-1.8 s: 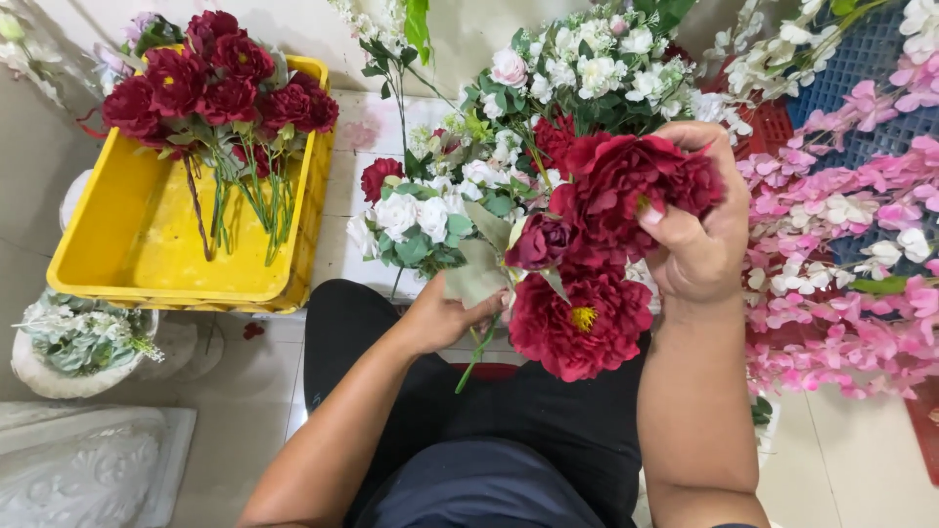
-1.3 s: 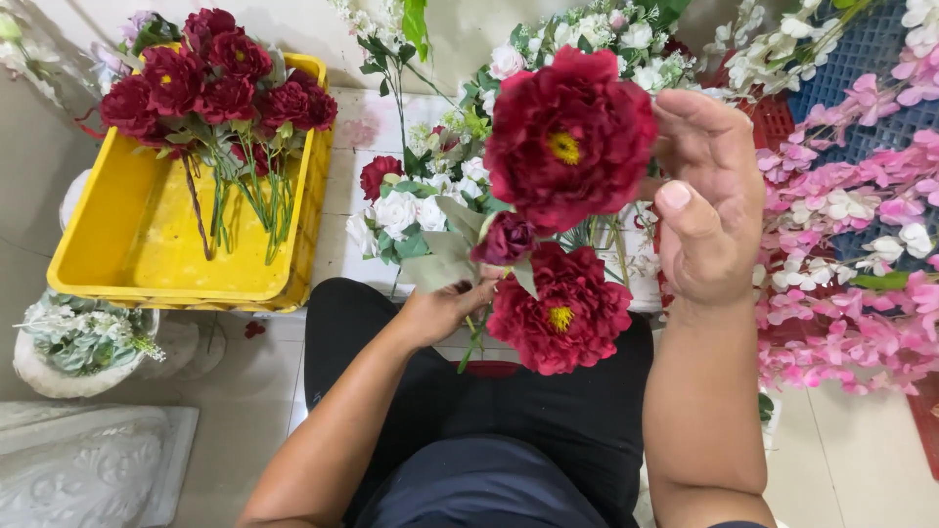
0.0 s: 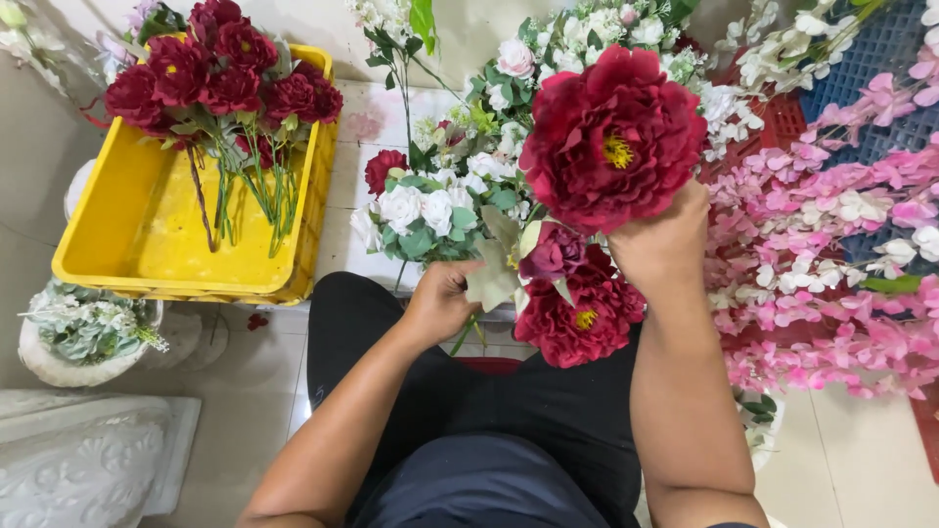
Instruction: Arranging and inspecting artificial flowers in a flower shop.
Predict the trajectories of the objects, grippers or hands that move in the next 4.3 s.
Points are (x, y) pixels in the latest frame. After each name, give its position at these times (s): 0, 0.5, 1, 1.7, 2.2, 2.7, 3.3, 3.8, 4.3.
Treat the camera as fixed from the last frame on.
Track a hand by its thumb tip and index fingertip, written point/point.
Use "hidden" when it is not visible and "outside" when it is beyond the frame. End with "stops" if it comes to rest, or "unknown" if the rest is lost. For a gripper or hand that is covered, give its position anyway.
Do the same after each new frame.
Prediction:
red peony stem with two blooms and a bud: (580, 238) (557, 235) (549, 257) (565, 238) (563, 237) (541, 221) (517, 174) (531, 179) (532, 199)
left hand: (515, 284)/(509, 289) (491, 303)/(480, 318) (504, 337)/(492, 348) (510, 309)/(497, 326) (507, 304)/(491, 325) (510, 283)/(515, 291) (506, 237)/(517, 236) (506, 253)/(503, 243) (490, 259)/(488, 264)
right hand: (583, 180)/(598, 178) (570, 171)/(581, 178) (583, 179)/(593, 189) (575, 178)/(583, 187) (571, 184)/(580, 197) (574, 175)/(576, 186) (622, 189)/(609, 162) (521, 234)/(547, 197) (481, 257)/(489, 248)

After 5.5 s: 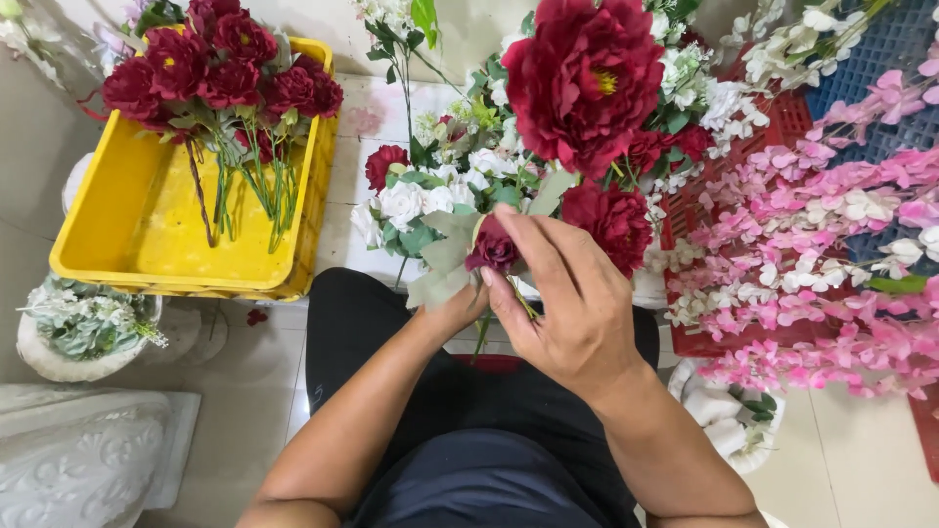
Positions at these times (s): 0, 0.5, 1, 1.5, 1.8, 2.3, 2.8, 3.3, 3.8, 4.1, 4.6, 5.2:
red peony stem with two blooms and a bud: (546, 198) (531, 205) (534, 180) (519, 165) (542, 179) (509, 162) (547, 198) (520, 167) (523, 178) (527, 186) (526, 165) (559, 231)
left hand: (450, 277)/(451, 285) (508, 255)/(510, 271) (501, 253)/(507, 269) (502, 253)/(506, 251) (512, 258)/(504, 257) (504, 252)/(509, 257) (493, 254)/(503, 252) (504, 245)/(501, 252) (499, 250)/(503, 265) (503, 260)/(505, 269) (492, 243)/(487, 256) (500, 272)/(498, 276)
right hand: (488, 261)/(506, 213) (481, 274)/(486, 227) (617, 224)/(638, 177) (560, 272)/(609, 170) (566, 243)/(618, 164) (559, 255)/(598, 176) (622, 229)/(629, 201) (555, 258)/(579, 216) (625, 231)/(611, 222) (581, 249)/(589, 217) (543, 263)/(556, 227) (608, 241)/(636, 223)

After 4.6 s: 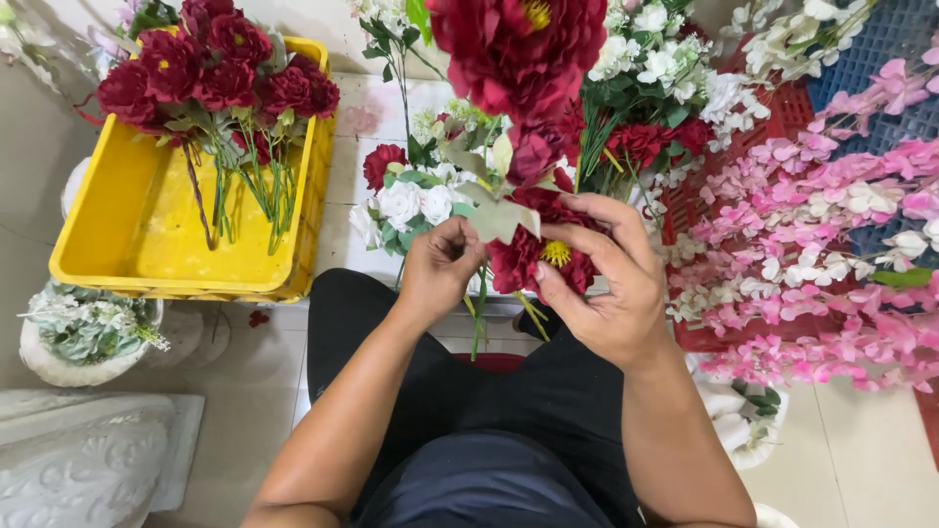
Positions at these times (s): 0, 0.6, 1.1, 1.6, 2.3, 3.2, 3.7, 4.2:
red peony stem with two blooms and a bud: (521, 161) (557, 227) (535, 202) (522, 217) (537, 181) (483, 86) (478, 81) (481, 102)
left hand: (488, 240)/(484, 254) (497, 269)/(496, 274) (484, 270)/(487, 261) (471, 246)/(475, 260) (510, 257)/(504, 256) (474, 155)/(476, 163) (483, 157)/(494, 167) (480, 174)/(490, 177)
right hand: (539, 260)/(551, 224) (604, 237)/(632, 219) (503, 292)/(499, 266) (523, 292)/(534, 234) (493, 298)/(511, 288) (471, 251)/(458, 245) (468, 256)/(455, 257) (471, 254)/(460, 250)

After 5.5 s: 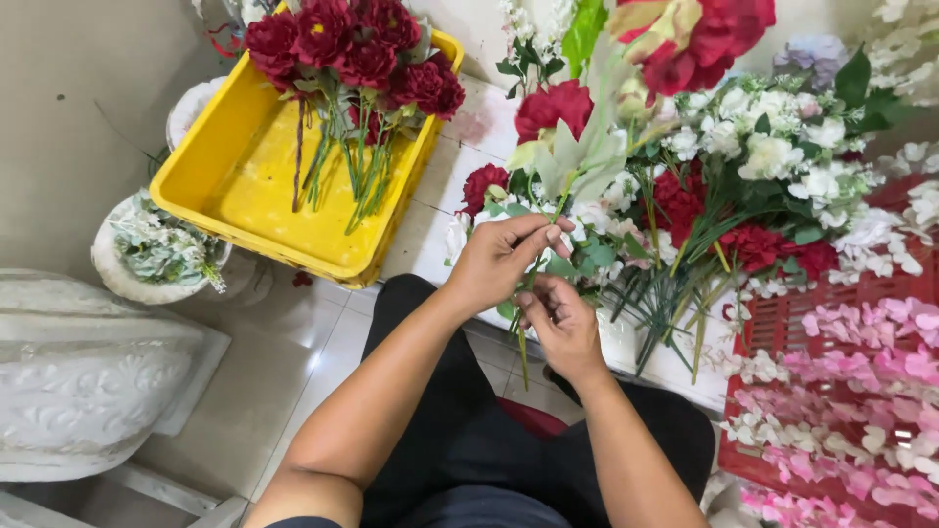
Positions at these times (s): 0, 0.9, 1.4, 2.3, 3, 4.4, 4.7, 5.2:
red peony stem with two blooms and a bud: (609, 110) (519, 62) (453, 50) (407, 73) (407, 91) (408, 103) stops
white rose bunch with green leaves: (550, 249) (550, 249) (550, 249) (550, 249) (550, 249) (550, 249) (550, 249) (525, 250)
left hand: (562, 222)/(572, 237) (438, 169)/(447, 169) (393, 142)/(403, 141) (375, 163)/(375, 163) (371, 177)/(373, 177) (367, 176)/(347, 164) (399, 181)/(393, 162) (499, 245)/(478, 234)
right hand: (525, 297)/(524, 287) (459, 181)/(466, 155) (401, 108)/(404, 105) (372, 131)/(385, 113) (365, 131)/(364, 78) (397, 163)/(381, 127) (432, 187)/(420, 150) (529, 252)/(536, 227)

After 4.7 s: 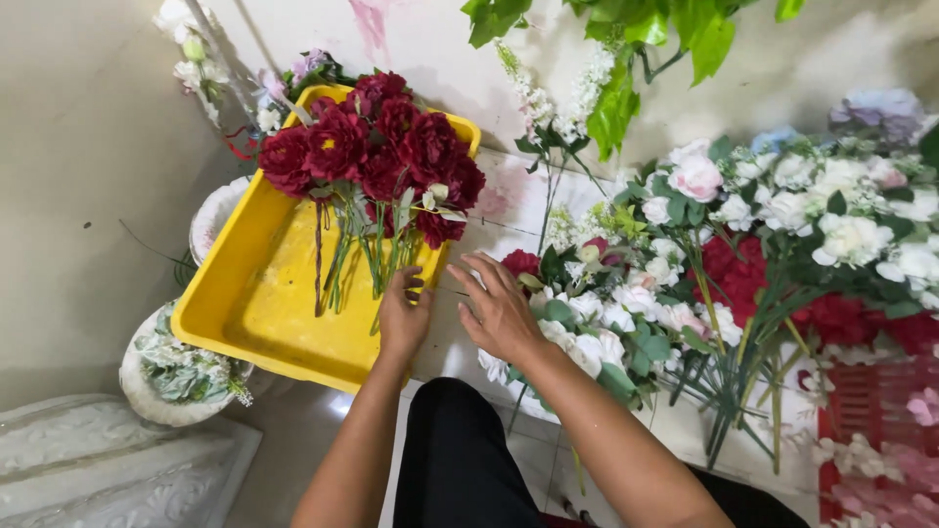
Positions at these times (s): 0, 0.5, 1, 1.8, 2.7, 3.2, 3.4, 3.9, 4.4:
red peony stem with two blooms and a bud: (543, 273) (543, 273) (543, 273) (527, 309) (558, 257) (612, 255) (628, 275) (655, 347) (651, 327)
white rose bunch with green leaves: (584, 352) (566, 350) (614, 363) (630, 342) (669, 327) (695, 313) (695, 325) (642, 347) (661, 377)
left hand: (427, 290)/(419, 269) (544, 356)/(517, 336) (649, 394)/(614, 345) (583, 390)/(563, 375) (579, 363)/(598, 361) (621, 390)/(640, 383) (635, 411)/(651, 408) (634, 426)/(647, 423) (627, 426)/(645, 423)
right hand: (464, 302)/(448, 267) (580, 368)/(586, 340) (604, 418)/(661, 409) (710, 364)/(723, 356) (758, 354)/(772, 347) (742, 332)/(748, 327) (734, 339)/(750, 337) (704, 335)/(709, 325) (751, 342)/(761, 335)

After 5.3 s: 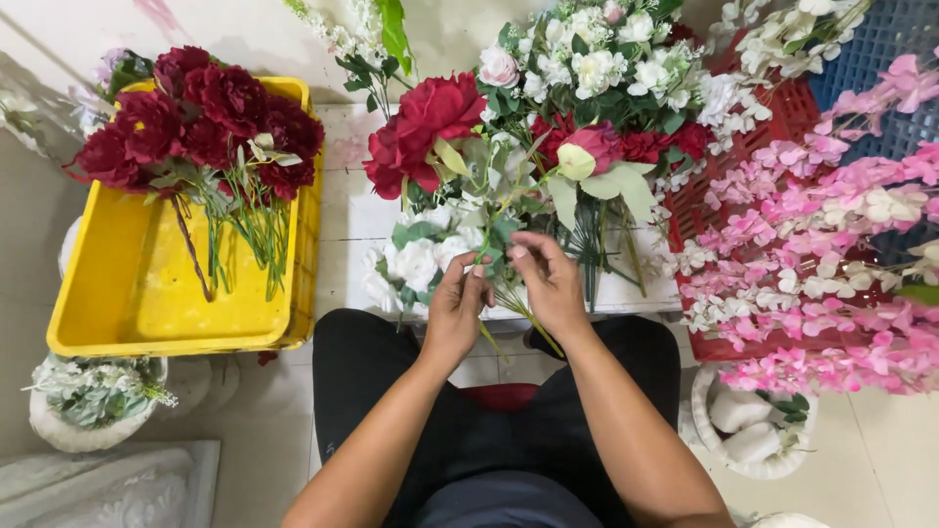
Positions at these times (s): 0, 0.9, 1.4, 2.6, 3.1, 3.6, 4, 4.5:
red peony stem with two blooms and a bud: (491, 169) (493, 175) (494, 177) (543, 171) (510, 200) (499, 182) (490, 190) (499, 212)
left hand: (476, 269)/(491, 260) (530, 267)/(518, 235) (532, 263)/(529, 258) (530, 267)/(510, 241) (532, 256)/(532, 260) (518, 248)/(526, 269) (513, 249)/(524, 268) (513, 268)/(522, 281)
right hand: (514, 250)/(512, 235) (531, 273)/(522, 262) (526, 289)/(508, 318) (524, 302)/(529, 282) (520, 304)/(518, 289) (515, 314)/(510, 297) (512, 312)/(500, 299) (544, 271)/(557, 245)

